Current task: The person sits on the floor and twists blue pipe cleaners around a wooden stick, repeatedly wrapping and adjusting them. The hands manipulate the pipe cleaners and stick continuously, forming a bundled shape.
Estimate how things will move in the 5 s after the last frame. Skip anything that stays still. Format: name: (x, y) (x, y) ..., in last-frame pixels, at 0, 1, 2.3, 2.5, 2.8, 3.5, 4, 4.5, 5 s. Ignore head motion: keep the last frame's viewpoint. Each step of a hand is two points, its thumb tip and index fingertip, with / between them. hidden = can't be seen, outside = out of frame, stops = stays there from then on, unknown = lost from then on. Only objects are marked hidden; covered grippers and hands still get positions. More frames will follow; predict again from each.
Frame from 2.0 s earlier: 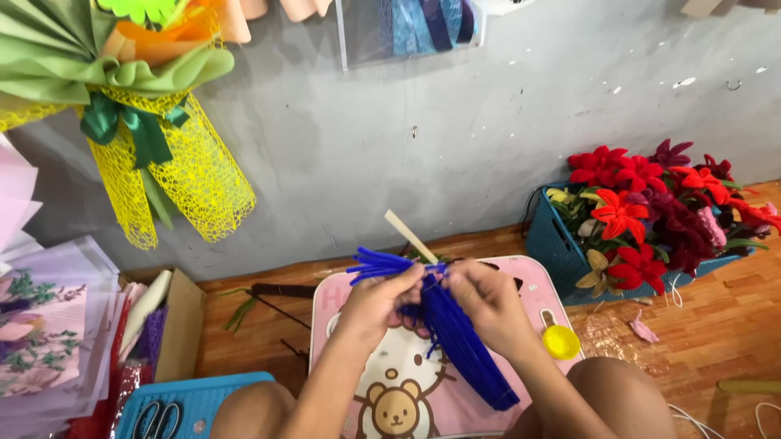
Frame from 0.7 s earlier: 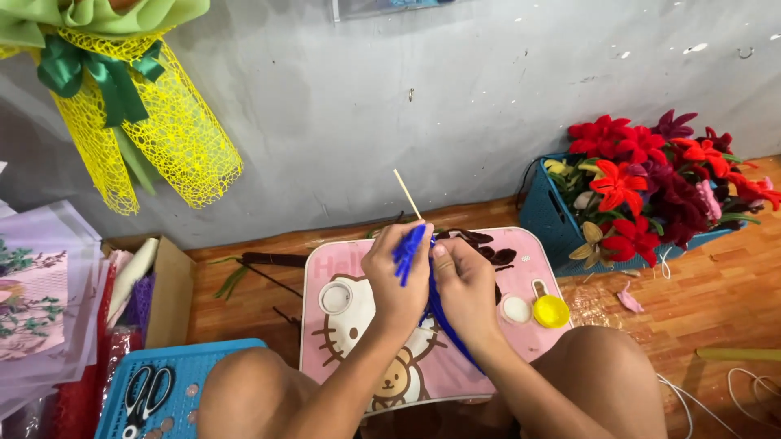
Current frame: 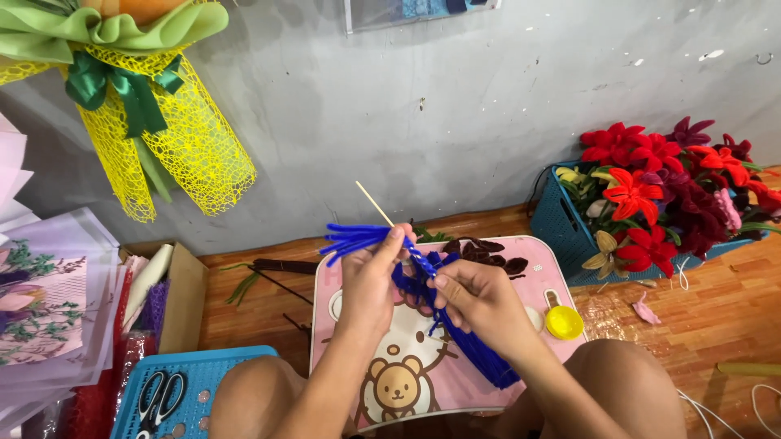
thin wooden stick: (400, 234) (412, 245) (443, 232) (453, 233) (391, 264) (546, 225) (443, 233) (459, 225) (451, 241)
small twisted bunch of blue pipe cleaners: (384, 239) (386, 252) (431, 258) (442, 254) (443, 268) (360, 275) (442, 270) (438, 275) (433, 275)
left hand: (401, 228)/(406, 224) (403, 241)/(412, 235) (455, 273)/(447, 237) (351, 213)/(352, 195) (454, 288)/(453, 291) (377, 240)/(380, 239) (446, 255)/(445, 237) (442, 269)/(451, 258) (440, 262)/(441, 271)
right hand: (438, 281)/(433, 291) (448, 273)/(446, 269) (464, 265)/(463, 259) (489, 259)/(480, 250) (463, 293)/(460, 262) (562, 260)/(554, 270) (447, 279)/(449, 284) (464, 271)/(471, 282) (478, 274)/(483, 287)

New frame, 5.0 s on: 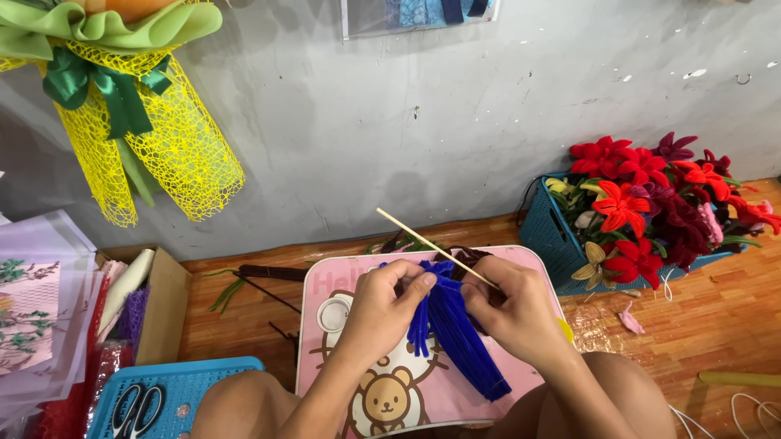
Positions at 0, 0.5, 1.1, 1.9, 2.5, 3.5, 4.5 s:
thin wooden stick: (444, 254) (468, 224) (541, 201) (488, 222) (447, 241) (437, 246) (424, 257)
small twisted bunch of blue pipe cleaners: (425, 289) (384, 250) (398, 245) (416, 254) (424, 255) (392, 245) (370, 248)
left hand: (432, 276)/(433, 285) (379, 240)/(387, 250) (395, 240)/(399, 240) (420, 261)/(418, 257) (421, 255)/(427, 245) (394, 243)/(391, 239) (375, 246)/(374, 246)
right hand: (471, 288)/(476, 302) (493, 273)/(494, 288) (497, 250)/(495, 265) (455, 266)/(444, 285) (419, 290)/(416, 290) (411, 292)/(421, 305) (411, 288)/(411, 296)

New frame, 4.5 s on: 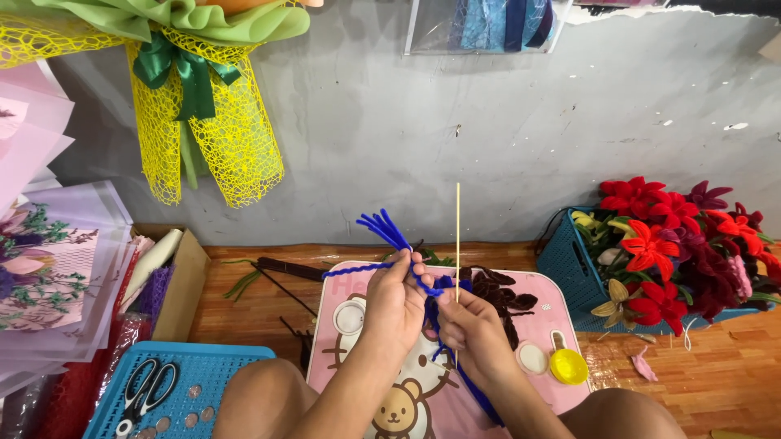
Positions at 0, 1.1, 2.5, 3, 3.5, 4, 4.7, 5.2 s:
thin wooden stick: (458, 268) (467, 274) (444, 271) (574, 223) (549, 224) (545, 241) (460, 268) (457, 255)
small twisted bunch of blue pipe cleaners: (405, 254) (405, 252) (396, 254) (446, 277) (450, 283) (450, 282) (443, 267) (433, 263)
left hand: (409, 252)/(409, 252) (405, 248)/(404, 252) (392, 241)/(400, 241) (447, 270)/(448, 275) (451, 288)/(454, 280) (454, 283)/(460, 285) (438, 259)/(427, 283) (431, 255)/(422, 280)
right hand: (441, 298)/(441, 305) (447, 302)/(459, 316) (453, 314)/(456, 331) (564, 282)/(556, 295) (550, 269)/(547, 288) (524, 275)/(519, 263) (476, 298)/(492, 315) (457, 298)/(462, 320)

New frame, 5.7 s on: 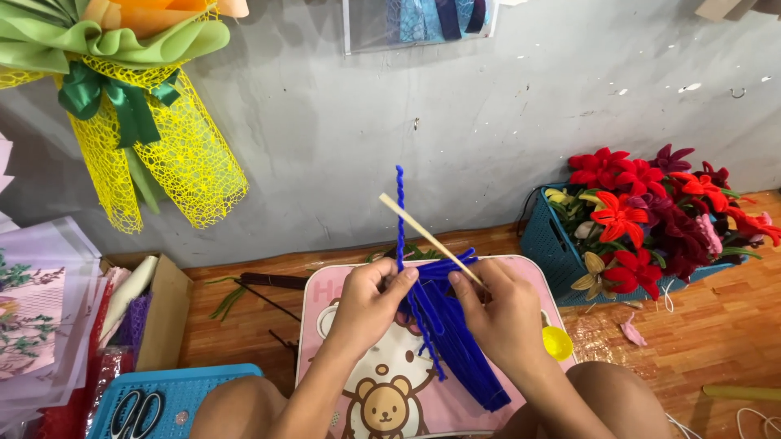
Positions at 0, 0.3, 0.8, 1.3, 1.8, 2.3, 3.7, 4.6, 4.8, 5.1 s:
thin wooden stick: (439, 246) (456, 252) (504, 217) (462, 234) (436, 262) (467, 231) (459, 223) (533, 243) (527, 250) (498, 267)
small twisted bunch of blue pipe cleaners: (410, 274) (396, 269) (402, 276) (417, 307) (395, 287) (397, 295) (390, 270) (455, 268) (452, 268) (436, 280)
left hand: (415, 269)/(402, 297) (396, 263)/(377, 291) (403, 270)/(384, 291) (433, 324)/(410, 330) (396, 284)/(366, 295) (401, 293)/(387, 307) (389, 267)/(382, 282) (461, 302)/(465, 273) (434, 285)/(450, 252) (414, 282)/(451, 250)
right hand: (456, 277)/(466, 288) (444, 281)/(458, 304) (497, 255)/(480, 276) (476, 286)/(491, 309) (443, 305)/(451, 323) (466, 280)/(451, 289) (444, 269)/(447, 282) (472, 267)/(475, 301) (462, 270)/(451, 289) (437, 287)/(436, 307)

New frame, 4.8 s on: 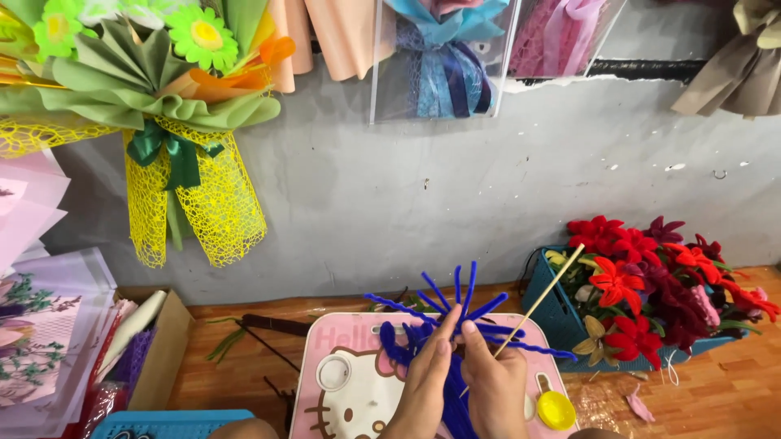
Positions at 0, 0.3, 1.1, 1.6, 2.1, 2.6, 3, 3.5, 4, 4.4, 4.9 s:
thin wooden stick: (531, 310) (503, 324) (508, 299) (518, 296) (436, 318) (507, 285) (504, 294) (474, 302) (544, 327) (527, 321) (511, 353)
small twisted bunch of blue pipe cleaners: (460, 322) (445, 333) (440, 338) (442, 329) (421, 314) (446, 336) (448, 353) (451, 366) (455, 335) (446, 337) (430, 330)
left hand: (444, 336)/(458, 306) (425, 333)/(460, 305) (444, 348)/(454, 325) (456, 356)/(473, 338) (452, 339)/(458, 332) (473, 380)/(480, 360) (469, 413)/(499, 391) (490, 429)/outside (451, 337)/(459, 320) (437, 325)/(446, 325) (427, 317)/(438, 315)
right hand: (469, 325)/(458, 343) (445, 339)/(443, 360) (462, 336)/(460, 337) (485, 324)/(468, 320) (416, 361)/(425, 387) (471, 332)/(478, 349) (462, 345)/(469, 366) (456, 369)/(437, 355) (470, 336)/(460, 328) (459, 339)/(451, 326) (479, 349)/(474, 351)

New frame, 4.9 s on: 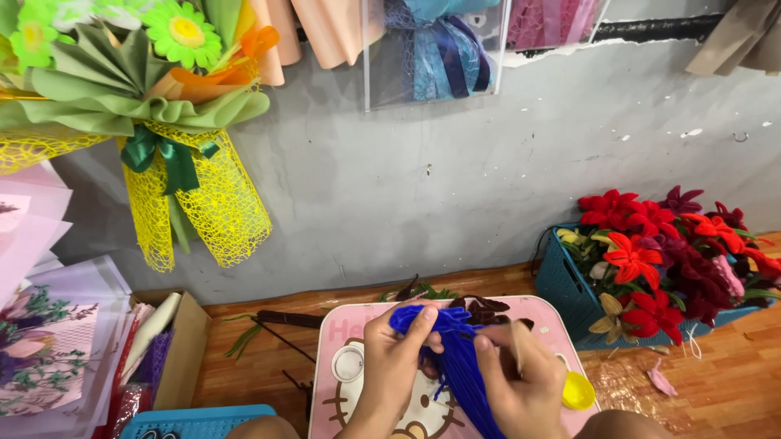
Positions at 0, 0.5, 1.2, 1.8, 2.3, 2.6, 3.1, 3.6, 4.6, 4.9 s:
thin wooden stick: (517, 341) (523, 301) (549, 319) (518, 283) (483, 413) (512, 315) (456, 351) (476, 304) (459, 298) (454, 296)
small twisted bunch of blue pipe cleaners: (434, 321) (441, 325) (452, 324) (445, 322) (436, 317) (434, 320) (432, 334) (423, 324) (438, 345) (434, 341)
left hand: (431, 309)/(442, 305) (430, 310)/(443, 311) (461, 319)/(459, 313) (444, 312)/(446, 313) (436, 307)/(440, 306) (432, 311)/(439, 309) (455, 338)/(450, 343) (438, 316)/(436, 315) (446, 350)/(446, 346) (431, 344)/(438, 350)
right hand: (484, 338)/(480, 341) (458, 339)/(455, 332) (475, 321)/(481, 335) (477, 316)/(474, 321) (464, 350)/(467, 364) (447, 347)/(440, 340) (457, 330)/(465, 336) (445, 332)/(445, 338) (449, 345)/(448, 345) (440, 340)/(439, 347)

